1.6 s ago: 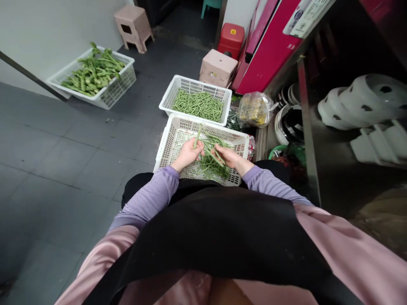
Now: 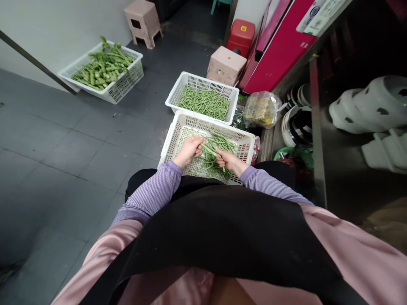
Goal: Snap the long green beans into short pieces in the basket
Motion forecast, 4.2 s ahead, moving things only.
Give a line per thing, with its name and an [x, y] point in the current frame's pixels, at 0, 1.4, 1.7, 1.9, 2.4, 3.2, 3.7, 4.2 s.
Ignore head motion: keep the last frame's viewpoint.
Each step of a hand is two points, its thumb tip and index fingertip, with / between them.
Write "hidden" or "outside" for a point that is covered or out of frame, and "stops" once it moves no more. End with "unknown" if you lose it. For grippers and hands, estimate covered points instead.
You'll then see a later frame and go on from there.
long green bean: [209, 150] [224, 153] hidden hidden hidden hidden hidden hidden
long green bean: hidden hidden hidden hidden [213, 137] [210, 142] [203, 152] [220, 156]
left hand: [208, 138]/[205, 144] [197, 160]/[199, 162] [193, 153]/[195, 152] [199, 153]/[198, 154] [204, 151]/[204, 157] [202, 152]/[202, 149] [196, 136]/[196, 140] [218, 160]/[218, 163]
right hand: [213, 145]/[219, 152] [213, 148]/[218, 152] [227, 87]/[219, 97] [201, 139]/[206, 139] [207, 141]/[210, 145] [207, 152]/[212, 156] [203, 155]/[206, 160] [211, 146]/[216, 149]

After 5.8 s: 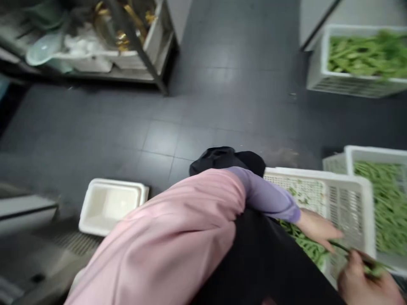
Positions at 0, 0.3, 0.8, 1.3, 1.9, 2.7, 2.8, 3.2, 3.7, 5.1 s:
long green bean: [347, 249] [348, 205] [343, 185] [322, 190] [328, 246] [347, 242] [347, 243] [328, 252] hidden hidden
left hand: [328, 246]/[328, 244] [339, 220]/[323, 225] [338, 203]/[321, 201] [325, 192]/[309, 196] [355, 258]/[338, 247] [377, 235]/[362, 230] [379, 234]/[363, 229] [343, 253]/[335, 244] [308, 218]/[308, 219] [352, 235]/[347, 238]

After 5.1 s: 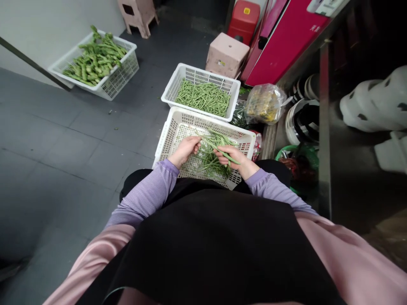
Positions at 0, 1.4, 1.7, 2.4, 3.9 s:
bunch of long green beans: hidden hidden hidden [213, 154] [193, 135]
snapped green bean pieces: [228, 157] [219, 152] hidden hidden hidden
left hand: [201, 138]/[203, 141] [200, 151]/[202, 153] [198, 151]/[198, 146] [206, 159]/[206, 160] [205, 137]/[201, 136]
right hand: [214, 146]/[215, 150] [209, 138]/[215, 141] [220, 86]/[221, 92] [217, 145]/[218, 142] [213, 153]/[215, 158]

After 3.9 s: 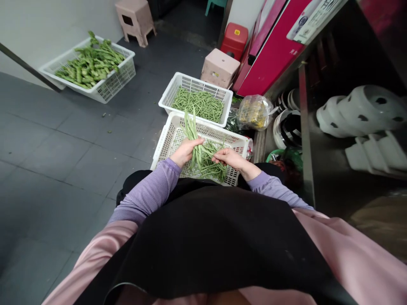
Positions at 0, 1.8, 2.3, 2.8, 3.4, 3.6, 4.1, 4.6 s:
bunch of long green beans: [193, 138] [192, 129] [197, 139] [195, 138] [215, 150] [207, 147] [199, 143] [187, 148]
left hand: [205, 140]/[201, 140] [203, 140]/[197, 141] [208, 144]/[202, 148] [206, 142]/[200, 147] [214, 162]/[209, 160] [209, 157]/[205, 157] [209, 144]/[203, 150] [189, 128]/[189, 135]
right hand: [211, 155]/[213, 160] [205, 155]/[211, 160] [203, 148]/[207, 156] [203, 149]/[209, 160] [204, 155]/[210, 156] [199, 155]/[207, 160] [206, 140]/[208, 151] [195, 168]/[200, 165]

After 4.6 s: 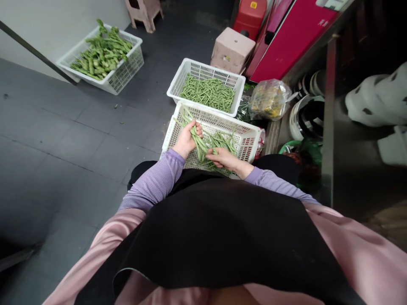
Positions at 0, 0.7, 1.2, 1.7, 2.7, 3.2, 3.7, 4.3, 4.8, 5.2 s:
bunch of long green beans: [195, 137] [205, 149] [201, 153] [200, 148] [192, 135] [196, 141] [200, 137] [211, 141] [194, 142] [196, 143]
handful of snapped green bean pieces: [212, 153] [240, 149] [228, 155] [216, 159] [232, 164] [243, 161] [227, 161] [226, 157] [231, 162] [235, 100]
left hand: [196, 116]/[197, 124] [207, 132]/[204, 138] [205, 136]/[200, 144] [206, 137]/[202, 140] [205, 131]/[202, 134] [207, 134]/[201, 138] [214, 141]/[206, 144] [220, 151]/[212, 149] [202, 130]/[200, 137] [198, 125]/[200, 136]
right hand: [203, 157]/[208, 155] [228, 145]/[233, 151] [218, 156]/[221, 155] [209, 164]/[212, 163] [223, 166]/[226, 168] [238, 148]/[237, 153] [213, 150]/[219, 157] [211, 148]/[215, 151] [220, 155]/[224, 155] [223, 97]/[226, 102]

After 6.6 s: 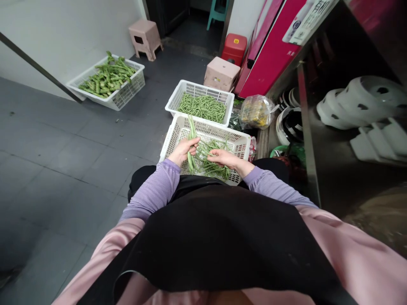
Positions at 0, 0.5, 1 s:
bunch of long green beans: [191, 142] [188, 139] [198, 136]
right hand: [204, 159]/[208, 159] [211, 145]/[215, 148] [201, 146]/[206, 150]

